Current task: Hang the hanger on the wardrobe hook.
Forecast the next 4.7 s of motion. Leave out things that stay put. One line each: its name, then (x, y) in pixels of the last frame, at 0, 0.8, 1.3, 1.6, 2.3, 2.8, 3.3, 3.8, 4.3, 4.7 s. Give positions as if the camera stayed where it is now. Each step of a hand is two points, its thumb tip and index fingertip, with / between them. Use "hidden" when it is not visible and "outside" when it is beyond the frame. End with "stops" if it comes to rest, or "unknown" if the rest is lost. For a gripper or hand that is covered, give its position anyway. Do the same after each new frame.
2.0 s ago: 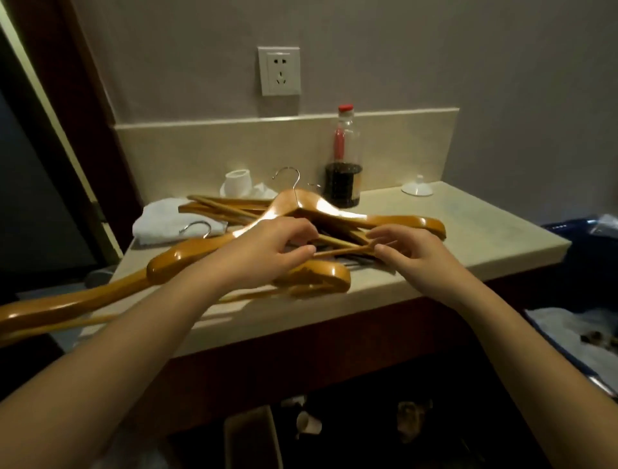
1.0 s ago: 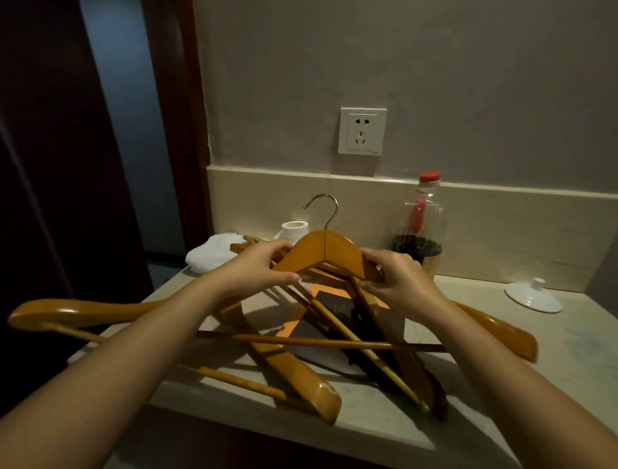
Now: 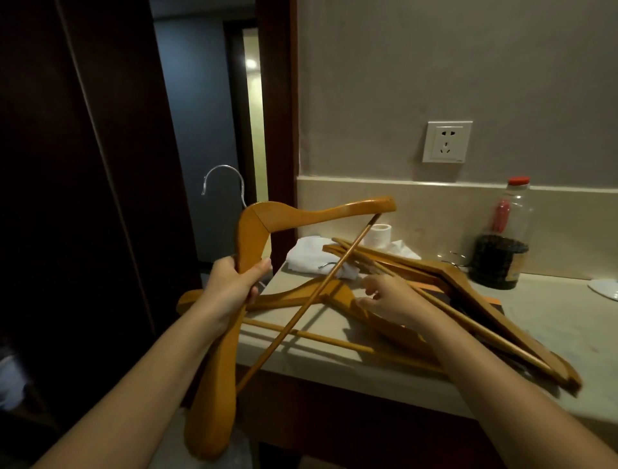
thick glossy wooden hanger: (259, 222) (216, 250) (175, 243) (93, 287) outside hidden outside outside outside outside
thick glossy wooden hanger: (328, 292) (329, 284) (312, 259) (262, 287) outside outside outside outside outside outside
left hand: (269, 256)/(265, 267) (233, 283)/(233, 298) (194, 279)/(193, 298) (115, 333)/(117, 352) outside unknown
right hand: (354, 297)/(352, 285) (342, 304)/(350, 307) (318, 296)/(321, 305) (271, 324)/(275, 335) outside outside outside outside outside outside

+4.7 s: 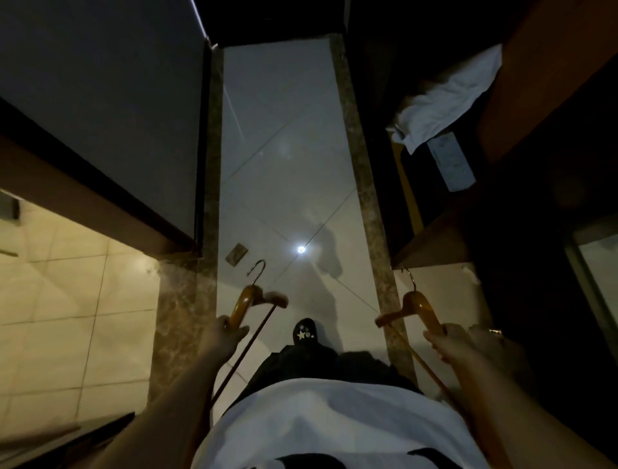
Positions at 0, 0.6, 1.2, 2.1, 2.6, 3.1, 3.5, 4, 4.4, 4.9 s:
thick glossy wooden hanger: (253, 296) (268, 185) (288, 93) outside outside outside outside outside outside outside
thick glossy wooden hanger: (414, 303) (393, 175) (403, 96) (524, 1) outside outside outside hidden hidden hidden
left hand: (248, 326)/(239, 326) (260, 210)/(253, 211) (281, 115)/(276, 115) outside outside outside outside outside outside outside
right hand: (421, 330)/(427, 340) (400, 188)/(404, 197) (405, 103)/(408, 111) unknown

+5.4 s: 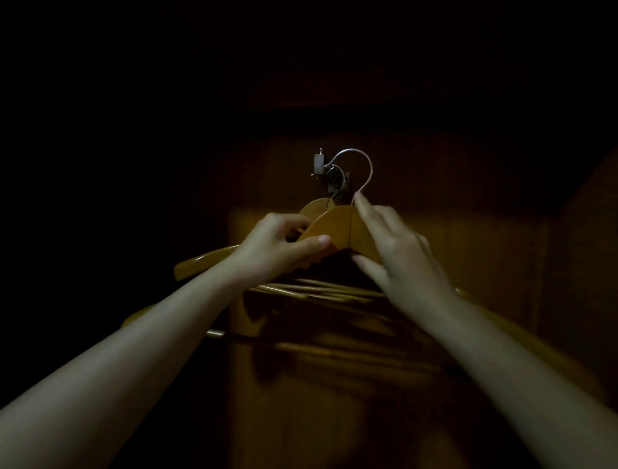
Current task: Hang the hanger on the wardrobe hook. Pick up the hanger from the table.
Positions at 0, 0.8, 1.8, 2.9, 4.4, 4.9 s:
thick glossy wooden hanger: (349, 228) (320, 218) (300, 227) hidden hidden hidden
left hand: (329, 233)/(330, 229) (292, 244)/(291, 207) (290, 396)/(323, 351) unknown
right hand: (350, 256)/(355, 185) (323, 236)/(330, 190) (335, 378)/(343, 357) unknown

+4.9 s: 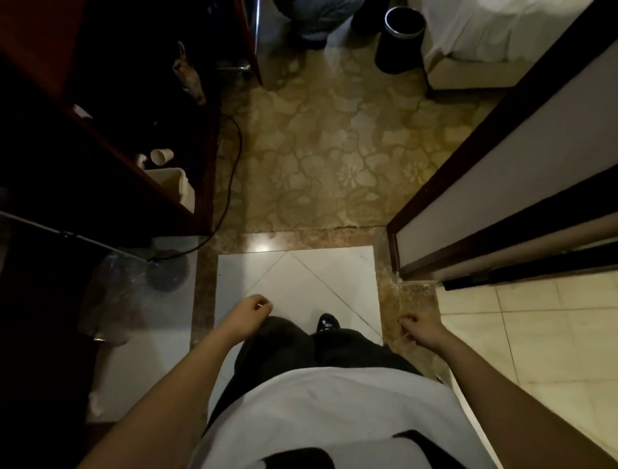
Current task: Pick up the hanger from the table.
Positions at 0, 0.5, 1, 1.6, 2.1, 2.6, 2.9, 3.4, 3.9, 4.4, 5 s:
left hand: (270, 305)/(272, 309) (234, 277)/(236, 281) (244, 127)/(246, 135) (236, 131)/(241, 131) outside outside outside outside outside outside outside
right hand: (402, 318)/(397, 327) (335, 160)/(331, 166) (355, 140)/(355, 145) (270, 18)/(270, 29) outside outside outside outside outside outside outside

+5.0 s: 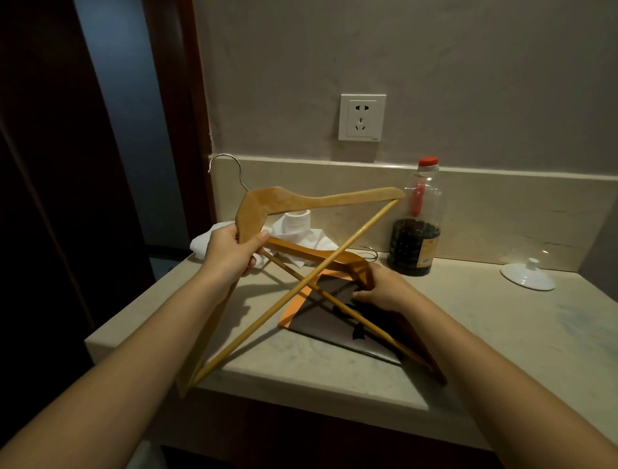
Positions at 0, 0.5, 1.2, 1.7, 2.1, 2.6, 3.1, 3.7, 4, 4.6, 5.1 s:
thin pale wooden hanger: (257, 205) (241, 208) outside hidden outside outside hidden outside outside outside outside
thin orange-brown wooden hanger: (355, 265) (361, 241) (269, 243) outside outside outside outside outside outside outside outside
left hand: (266, 228)/(264, 235) (252, 235)/(254, 241) (25, 350)/(26, 372) unknown
right hand: (353, 293)/(360, 273) (370, 276)/(393, 246) (262, 295)/(255, 315) outside outside outside outside outside outside outside outside

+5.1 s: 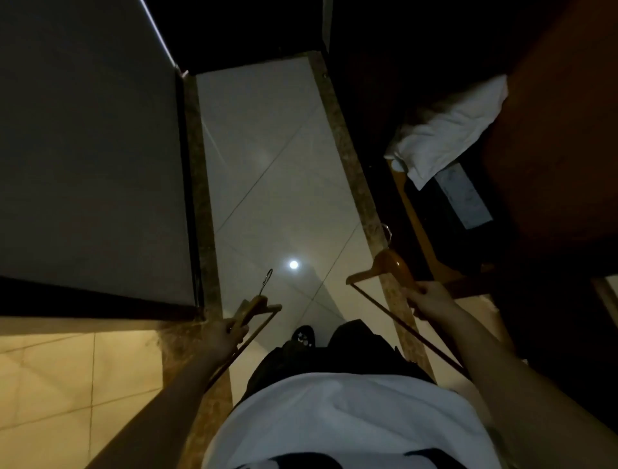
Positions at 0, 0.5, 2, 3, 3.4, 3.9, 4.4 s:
thin pale wooden hanger: (259, 304) (318, 180) outside outside hidden hidden hidden
thin orange-brown wooden hanger: (388, 262) (416, 226) (534, 13) outside hidden hidden hidden
left hand: (245, 325)/(247, 330) (304, 193)/(304, 199) outside outside unknown
right hand: (402, 287)/(401, 293) (427, 244)/(429, 251) (522, 37)/(529, 41) outside unknown

